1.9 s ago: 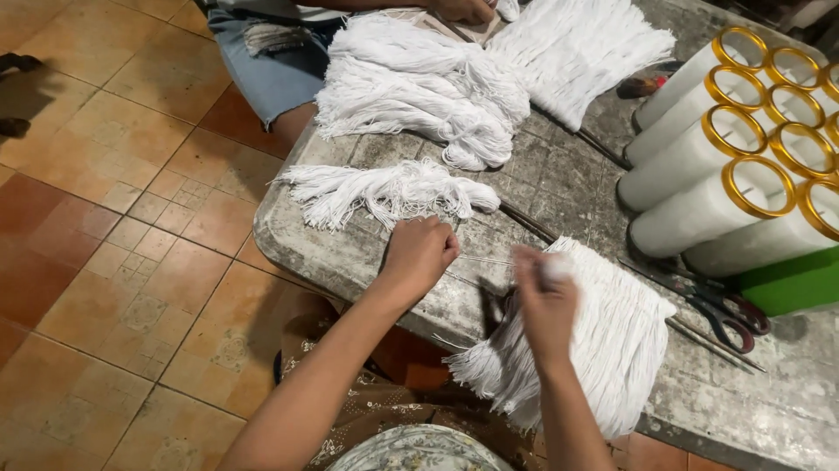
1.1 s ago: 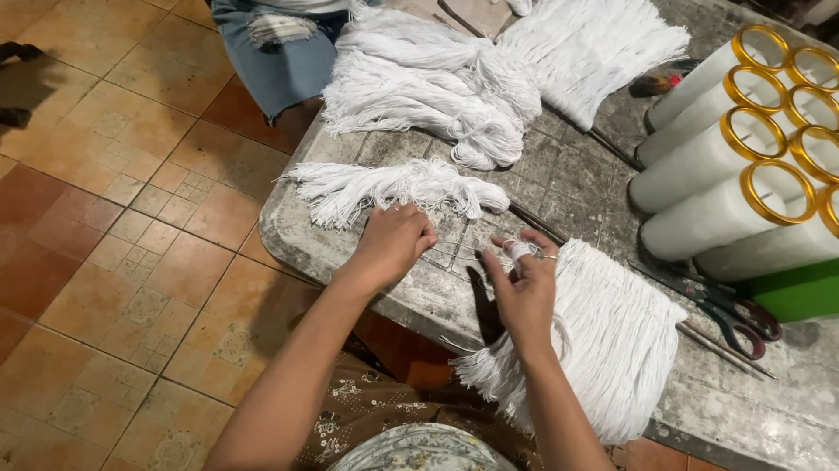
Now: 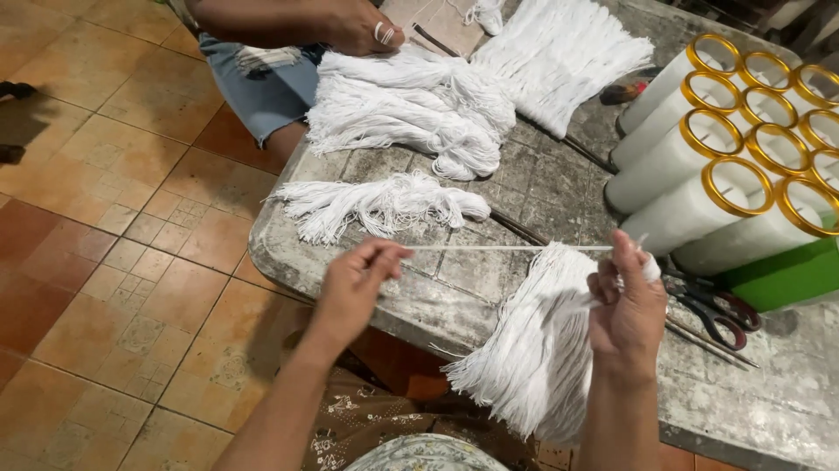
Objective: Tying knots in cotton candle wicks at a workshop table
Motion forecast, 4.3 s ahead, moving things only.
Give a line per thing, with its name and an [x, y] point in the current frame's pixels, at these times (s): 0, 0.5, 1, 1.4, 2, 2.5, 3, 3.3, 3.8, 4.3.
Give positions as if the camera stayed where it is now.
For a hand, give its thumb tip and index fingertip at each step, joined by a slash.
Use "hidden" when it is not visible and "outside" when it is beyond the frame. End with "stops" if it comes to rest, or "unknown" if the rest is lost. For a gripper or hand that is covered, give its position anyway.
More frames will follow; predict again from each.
small bunch of knotted wick loops: [616, 285] [598, 310] [533, 275] [541, 296] [533, 292] [531, 293] [529, 294] [527, 295] [509, 296] [490, 329]
single white wick strand: [505, 247] [484, 290] [468, 271] [474, 298] [481, 291] [490, 293] [492, 292] [492, 297] [483, 298] [501, 295]
left hand: [394, 254]/[408, 260] [385, 234]/[391, 229] [456, 280]/[452, 279] [471, 307]/[474, 306] [460, 299]/[468, 302] [482, 287]/[476, 288] [485, 288]/[493, 281] [491, 303]/[495, 294] [490, 298]/[487, 293] [457, 280]/[439, 262]
right hand: [621, 242]/[615, 250] [672, 270]/[663, 265] [468, 277]/[474, 266] [490, 311]/[486, 305] [502, 294]/[507, 292] [489, 305]/[496, 299] [499, 296]/[495, 303] [501, 298]/[493, 305] [489, 293]/[485, 307] [490, 297]/[498, 326]

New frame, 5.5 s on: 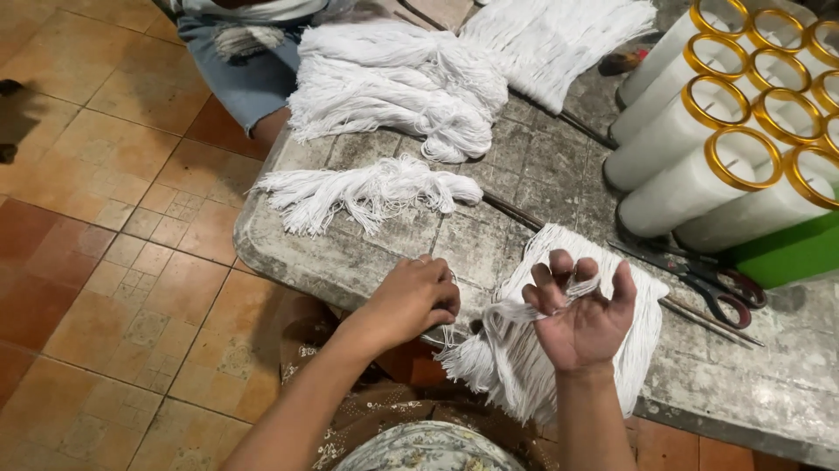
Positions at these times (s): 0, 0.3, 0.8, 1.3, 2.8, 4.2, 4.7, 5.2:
stick hung with white wicks: [570, 327] [570, 327] [570, 327] [570, 327] [570, 327] [580, 323] [595, 313] [449, 304]
small bunch of knotted wick loops: [544, 301] [534, 288] [523, 267] [526, 273] [521, 270] [697, 460] [672, 414] [607, 337]
single white wick strand: [448, 321] [464, 263] [454, 274] [470, 264] [487, 263] hidden hidden hidden
left hand: [448, 322]/[446, 314] [456, 262]/[457, 268] [454, 278]/[454, 273] [474, 274]/[468, 267] [484, 264]/[477, 247] [532, 222]/[540, 219] [494, 238]/[502, 217] [343, 256]/[339, 247]
right hand: [626, 270]/[589, 270] [522, 270]/[512, 254] [484, 259]/[476, 253] [474, 270]/[473, 255] [501, 267]/[493, 284] outside [750, 376]/[731, 378] [692, 293]/[669, 296]

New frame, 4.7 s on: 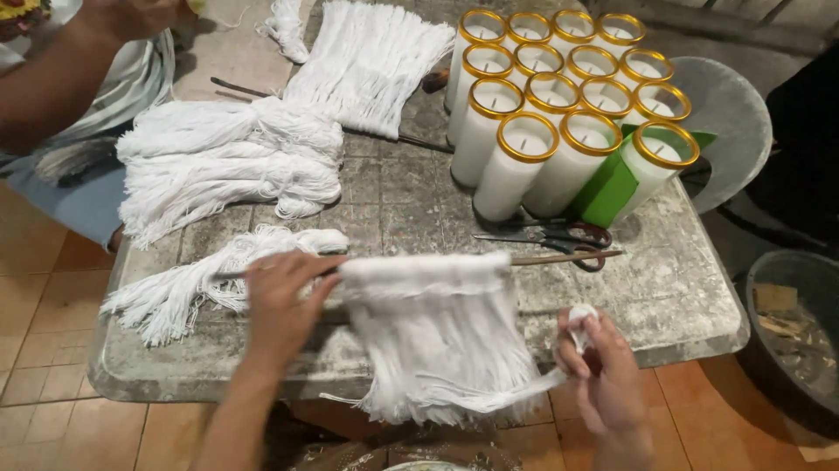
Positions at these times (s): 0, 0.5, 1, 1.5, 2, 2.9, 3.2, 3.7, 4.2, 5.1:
stick hung with white wicks: [430, 321] [301, 364] [316, 365] [373, 340] [414, 356] [448, 319] stops
small bundle of loose white wicks: [216, 275] [216, 275] [216, 275] [216, 275] [216, 275] [216, 275] [216, 275] [216, 275] [185, 279] [197, 288]
small bunch of knotted wick loops: [544, 377] [467, 332] [471, 340] hidden hidden hidden hidden hidden hidden hidden
left hand: [340, 280]/[340, 258] [186, 357]/[177, 349] [211, 355]/[204, 341] [294, 331]/[274, 320] [315, 341]/[296, 335] [414, 234]/[409, 229] [392, 287]/[387, 265] [374, 406]/[398, 381] [238, 265]/[230, 254] [255, 309]/[248, 281]
right hand: [588, 318]/[575, 326] [517, 267]/[499, 277] [524, 261]/[500, 286] [477, 283]/[466, 281] [594, 352]/[605, 249] [470, 454]/[480, 441] [476, 344]/[476, 333] [384, 295]/[384, 255] [375, 284]/[382, 257] [303, 308]/[305, 300]

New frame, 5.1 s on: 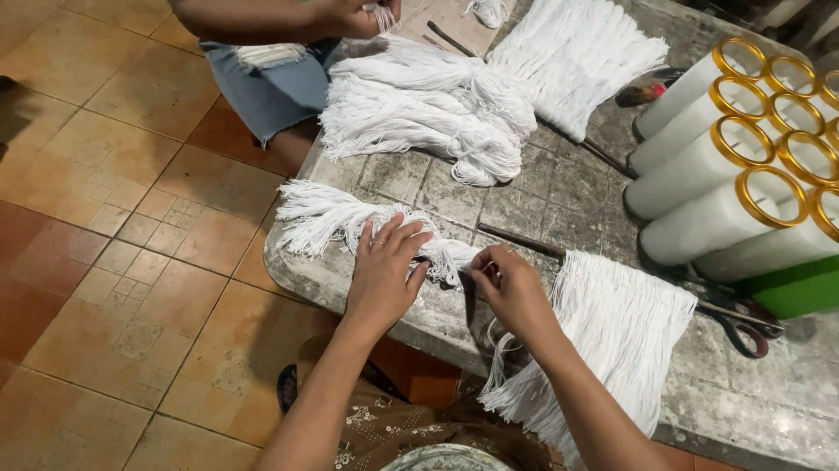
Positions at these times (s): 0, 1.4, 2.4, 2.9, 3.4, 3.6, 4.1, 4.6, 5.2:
single white wick strand: hidden hidden [549, 316] [555, 305] [502, 304] [461, 298] [443, 289] [472, 304] [540, 316]
left hand: [428, 267]/[432, 238] [440, 255]/[451, 222] [447, 300]/[455, 267] [460, 292]/[483, 291] [440, 310]/[435, 303] [444, 308]/[435, 306] [424, 290]/[417, 282] [495, 318]/[496, 311] [446, 282]/[448, 283]
right hand: [471, 283]/[474, 276] outside [653, 297]/[653, 295] [698, 301]/[696, 296] [600, 307]/[607, 298] [478, 332]/[483, 296] [436, 353]/[451, 296] [472, 317]/[469, 311] [654, 348]/[637, 340]

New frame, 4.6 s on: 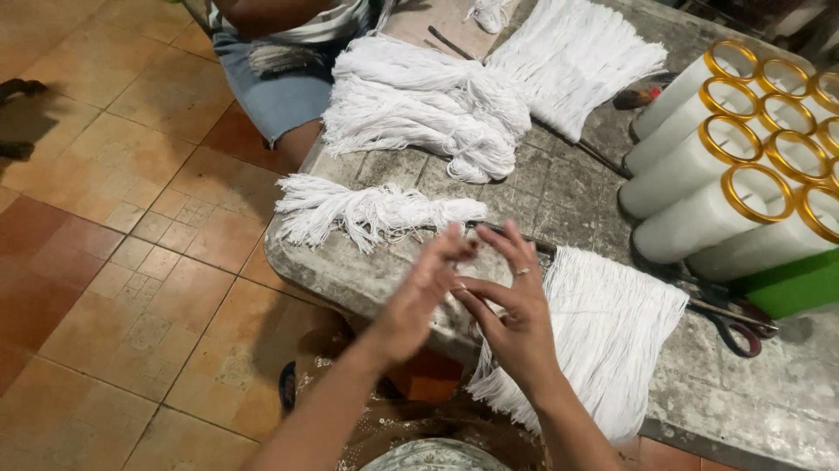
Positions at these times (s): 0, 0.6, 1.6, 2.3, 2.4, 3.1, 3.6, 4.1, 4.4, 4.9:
single white wick strand: [456, 279] [522, 292] [538, 298] [508, 300] [511, 295] [474, 283] [488, 272] [484, 321] [477, 341] [541, 307]
left hand: [477, 290]/[480, 287] [432, 257]/[435, 260] [461, 250]/[464, 252] [447, 248]/[453, 275] [480, 273]/[475, 300] [461, 251]/[458, 249] [477, 281]/[474, 283] [516, 309]/[518, 307] [533, 308]/[531, 295] [545, 312]/[544, 310]
right hand: [456, 291]/[454, 285] [631, 325]/[615, 318] [631, 308]/[620, 301] [590, 298]/[584, 286] [528, 310]/[543, 266] [485, 289]/[484, 281] [502, 275]/[496, 264] [539, 326]/[542, 315] [534, 315]/[534, 309] [543, 302]/[546, 291]

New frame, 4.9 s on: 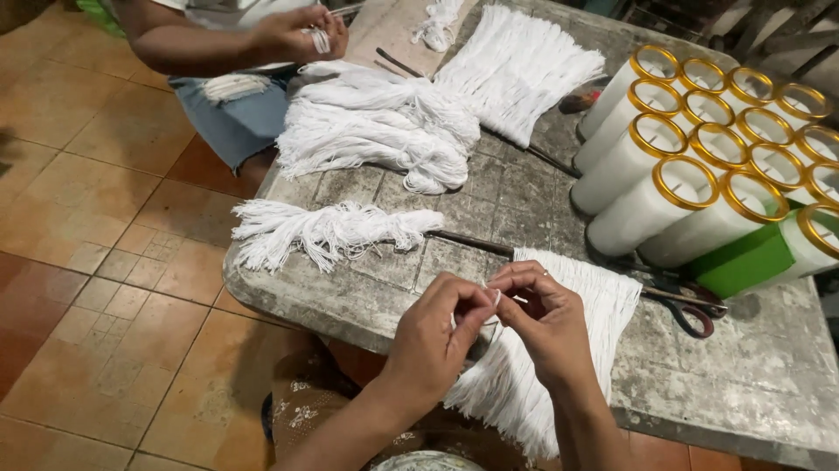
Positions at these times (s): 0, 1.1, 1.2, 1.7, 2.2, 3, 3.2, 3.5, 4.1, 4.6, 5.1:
single white wick strand: [488, 304] [479, 292] [479, 291] [473, 305] [458, 307] [473, 307] [460, 297] [458, 307] [490, 293] [488, 297] [440, 308]
left hand: [488, 308]/[488, 306] [478, 311]/[476, 300] [479, 310]/[475, 297] [474, 307]/[475, 305] [449, 292]/[456, 296] [464, 308]/[469, 305] [464, 306]/[463, 286] [468, 291]/[461, 284] [468, 320]/[468, 342] [336, 269]/[344, 283] [381, 238]/[391, 223]
right hand: [491, 299]/[493, 288] [487, 293]/[486, 294] [487, 293]/[486, 295] [483, 291]/[479, 305] [472, 308]/[478, 320] [489, 306]/[464, 296] [464, 296]/[464, 296] [467, 312]/[478, 329] [521, 261]/[472, 246] [579, 259]/[547, 267] [416, 237]/[420, 244]

